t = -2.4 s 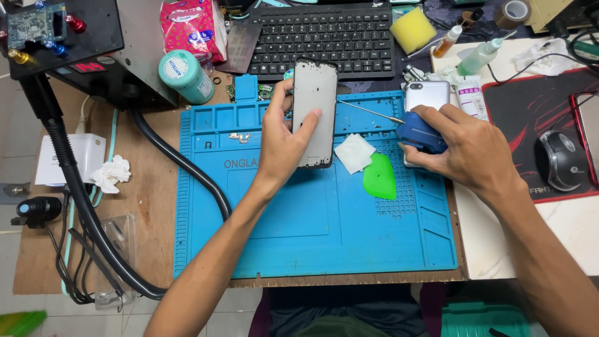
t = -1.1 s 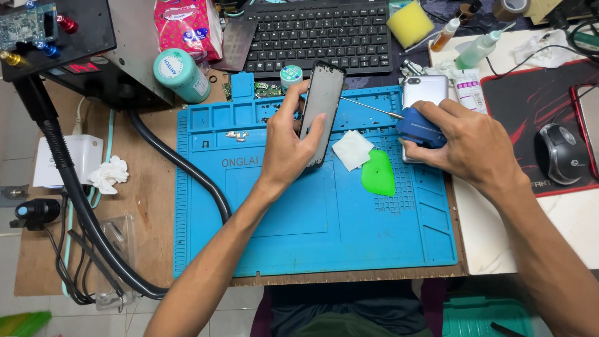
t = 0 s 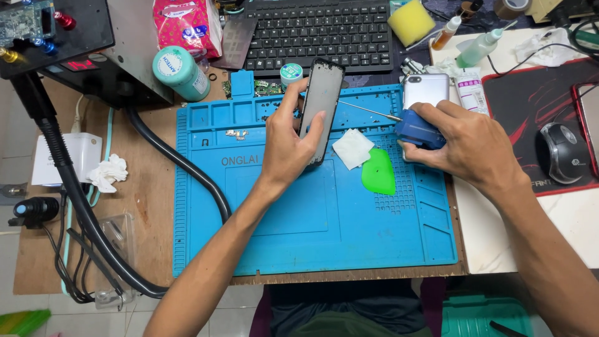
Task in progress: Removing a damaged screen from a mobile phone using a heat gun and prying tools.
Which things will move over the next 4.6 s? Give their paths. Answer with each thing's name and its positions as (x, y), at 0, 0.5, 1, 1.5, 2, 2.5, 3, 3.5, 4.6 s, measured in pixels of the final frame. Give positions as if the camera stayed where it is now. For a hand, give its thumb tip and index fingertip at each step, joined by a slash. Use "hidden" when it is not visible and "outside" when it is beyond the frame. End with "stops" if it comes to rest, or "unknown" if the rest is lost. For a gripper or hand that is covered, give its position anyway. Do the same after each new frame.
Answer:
silver phone frame with black rim: (320, 110) (322, 110) (322, 115) (342, 145) stops
left hand: (322, 113)/(317, 84) (323, 113)/(318, 82) (319, 109)/(318, 89) (329, 124)/(333, 116) (330, 116)/(329, 113) (324, 117)/(325, 118) (326, 121)/(328, 118) (335, 140)/(323, 139) (329, 126)/(319, 127)
right hand: (404, 149)/(417, 113) (405, 148)/(419, 111) (405, 148)/(416, 109) (406, 149)/(415, 108) (399, 154)/(405, 114) (396, 154)/(402, 114) (400, 152)/(404, 113) (405, 157)/(405, 120) (408, 150)/(416, 112)

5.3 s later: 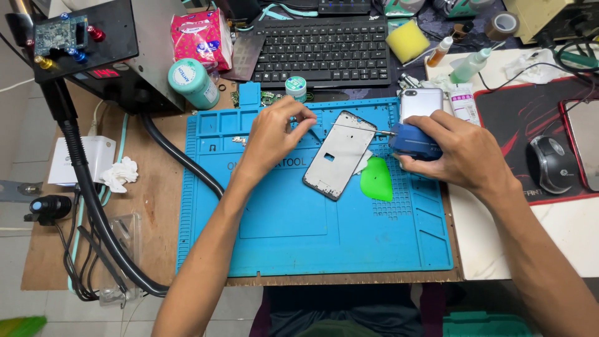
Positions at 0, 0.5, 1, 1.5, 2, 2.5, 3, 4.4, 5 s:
blue rotary glue remover tool: (419, 142) (412, 143) (414, 142) (433, 123) (450, 124) (437, 136) (439, 133) (442, 149) (442, 149)
left hand: (313, 121)/(312, 123) (333, 127)/(331, 129) (329, 123)/(329, 127) (332, 125)/(335, 119) (355, 143)/(359, 133) (353, 142)/(359, 136) (346, 130)/(351, 130) (265, 75)/(278, 90) (54, 138)/(109, 119)
right hand: (401, 159)/(409, 124) (394, 161)/(403, 125) (396, 160)/(405, 122) (410, 136)/(433, 95) (426, 132)/(454, 101) (415, 133)/(445, 110) (417, 119)/(441, 88) (304, 173)/(285, 165) (232, 184)/(214, 181)

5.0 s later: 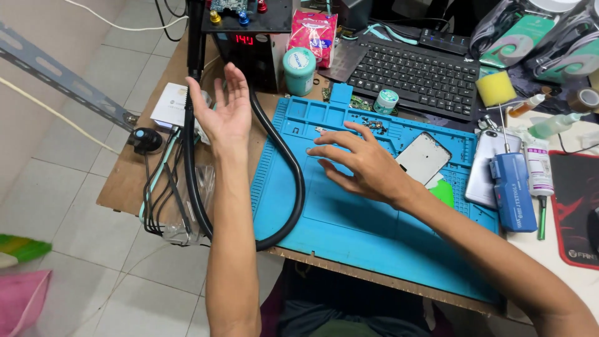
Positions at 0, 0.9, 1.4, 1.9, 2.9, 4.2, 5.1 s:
silver phone frame with black rim: (420, 163) (420, 163) (420, 162) (416, 167) (417, 164) (421, 168) (433, 167)
black heat gun with hose: (196, 45) (179, 22) (201, 14) (343, 36) (460, 87) (470, 98) (488, 96)
left hand: (185, 80)/(217, 79) (172, 57)/(186, 63) (174, 59)/(188, 43) (283, 52)/(293, 28) (470, 43)/(439, 53) (496, 62)/(458, 97) (523, 65)/(478, 103)
right hand: (322, 164)/(310, 156) (350, 179)/(341, 167) (367, 191)/(373, 154) (368, 215)/(380, 189) (412, 196)/(426, 159) (409, 196)/(437, 169) (410, 200)/(446, 174)

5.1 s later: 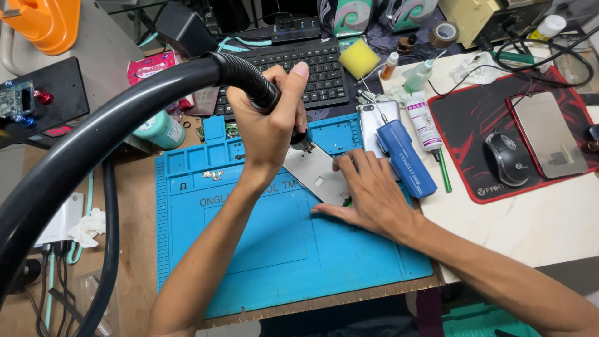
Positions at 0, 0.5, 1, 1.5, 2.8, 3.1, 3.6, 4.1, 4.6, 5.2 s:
silver phone frame with black rim: (316, 172) (327, 179) (327, 179) (327, 179) (327, 179) (327, 179) (311, 178) stops
black heat gun with hose: (283, 114) (282, 116) (302, 129) (305, 128) (299, 130) (282, 122) (269, 124) (271, 118) (262, 114) (266, 117)
left hand: (304, 67)/(288, 118) (305, 71)/(287, 121) (323, 79)/(305, 126) (321, 78)/(307, 125) (310, 76)/(297, 124) (291, 66)/(279, 117) (285, 71)/(270, 122) (283, 70)/(269, 116) (268, 64)/(262, 111) (278, 70)/(270, 119)
right hand: (313, 211)/(337, 169) (358, 181)/(373, 168) (486, 169)/(496, 147) (489, 170)/(490, 144) (491, 163)/(509, 138) (475, 145)/(484, 125) (309, 195)/(316, 168) (321, 191)/(339, 174) (317, 202)/(333, 174) (311, 211)/(334, 173)

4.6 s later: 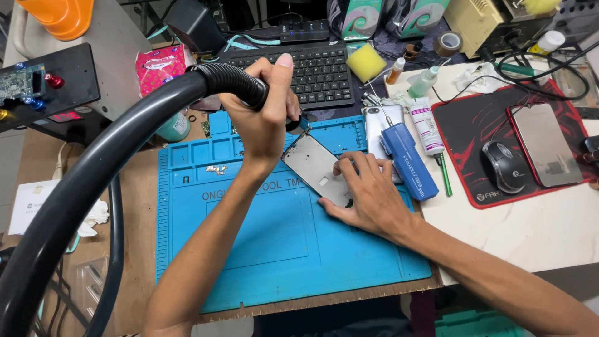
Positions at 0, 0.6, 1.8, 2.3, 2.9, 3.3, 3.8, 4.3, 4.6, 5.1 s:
black heat gun with hose: (278, 108) (282, 111) (283, 118) (287, 114) (284, 113) (289, 119) (283, 115) (287, 117) (286, 115) (279, 112)
left hand: (287, 58)/(278, 105) (297, 65)/(286, 113) (289, 67)/(281, 65) (306, 71)/(298, 122) (305, 69)/(293, 118) (309, 72)/(303, 127) (301, 68)/(294, 123) (308, 72)/(298, 124) (307, 72)/(299, 124) (295, 64)/(288, 117)
right hand: (320, 201)/(338, 173) (315, 209)/(339, 173) (319, 205)/(339, 190) (320, 205)/(339, 190) (320, 205)/(340, 193) (320, 205)/(340, 193) (319, 208)/(337, 197) stops

